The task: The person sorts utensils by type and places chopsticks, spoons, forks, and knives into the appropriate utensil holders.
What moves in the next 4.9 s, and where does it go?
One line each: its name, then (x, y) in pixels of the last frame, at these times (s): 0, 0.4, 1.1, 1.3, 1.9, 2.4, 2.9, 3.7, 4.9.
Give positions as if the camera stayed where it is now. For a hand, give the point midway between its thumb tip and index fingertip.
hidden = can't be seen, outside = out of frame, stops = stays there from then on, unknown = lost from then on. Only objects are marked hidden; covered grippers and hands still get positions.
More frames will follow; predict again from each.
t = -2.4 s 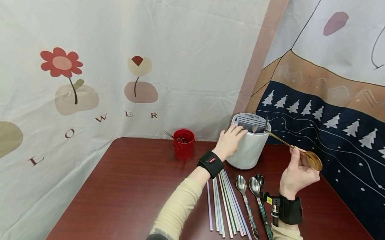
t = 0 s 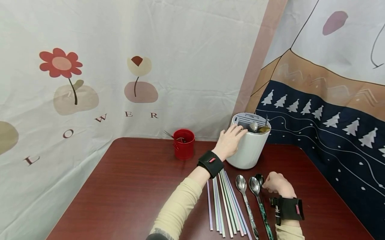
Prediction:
black spoon: (260, 187) (260, 182) (266, 185) (268, 190) (276, 181) (288, 165) (309, 155) (301, 142) (263, 129)
right hand: (269, 189) (264, 194) (269, 193) (272, 191) (281, 175) (296, 161) (307, 151) (299, 137) (273, 137)

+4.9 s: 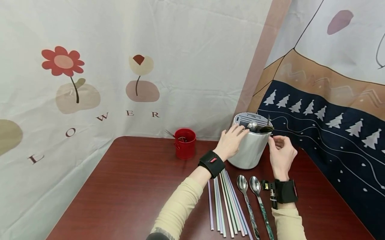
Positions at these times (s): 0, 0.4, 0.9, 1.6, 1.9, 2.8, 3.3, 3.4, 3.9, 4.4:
steel spoon with green patterned handle: (260, 203) (260, 203) (260, 203) (261, 203) (261, 203) (267, 178) (276, 159) (278, 157) (294, 153) (293, 144)
right hand: (275, 138) (273, 150) (267, 170) (261, 196) (261, 198) (271, 170) (284, 156) (287, 155) (301, 151) (300, 142)

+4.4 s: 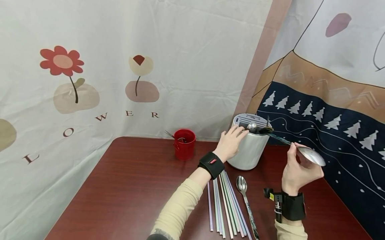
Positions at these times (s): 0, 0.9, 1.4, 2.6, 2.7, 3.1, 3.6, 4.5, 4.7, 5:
steel spoon with green patterned handle: (292, 145) (271, 125) (272, 125) (274, 122) stops
steel spoon with dark marbled handle: (247, 203) (247, 203) (247, 203) (247, 203) (247, 203) (247, 203) (248, 203) (252, 198) (254, 191) (257, 184)
right hand: (300, 143) (276, 126) (274, 130) (259, 165) (257, 170) (251, 190) (246, 199) (251, 191) (254, 186) (261, 177)

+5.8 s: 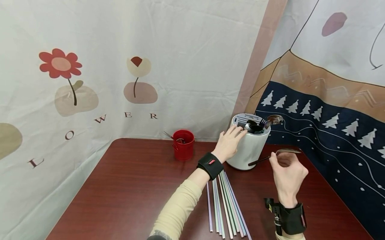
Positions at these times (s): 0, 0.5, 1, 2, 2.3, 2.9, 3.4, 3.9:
steel spoon with dark marbled handle: (272, 157) (287, 153) (289, 150) (274, 127) (270, 124) (267, 122) stops
right hand: (279, 155) (293, 151) (296, 148) (275, 127) (270, 126) (267, 131) stops

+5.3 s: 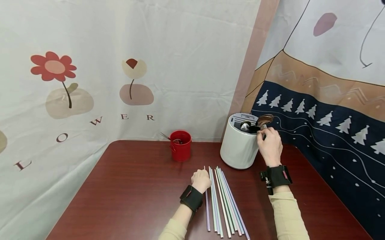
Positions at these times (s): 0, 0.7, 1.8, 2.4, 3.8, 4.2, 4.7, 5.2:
lilac chopstick: (207, 199) (208, 177) (226, 114) (233, 119) stops
left hand: (208, 183) (209, 164) (229, 115) (234, 120) (214, 172) (210, 184) (211, 186) (213, 187)

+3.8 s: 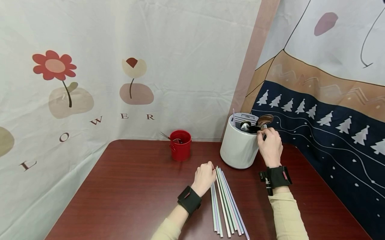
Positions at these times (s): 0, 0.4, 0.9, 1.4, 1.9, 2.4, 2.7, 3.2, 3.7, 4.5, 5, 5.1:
pale green chopstick: (213, 199) (213, 199) (213, 199) (213, 199) (212, 199) (214, 186) (218, 170) (225, 139) (229, 126) (232, 122) stops
left hand: (214, 172) (210, 183) (211, 185) (213, 186) (214, 186) (215, 176) (218, 164) (228, 141) (232, 130) (235, 124) stops

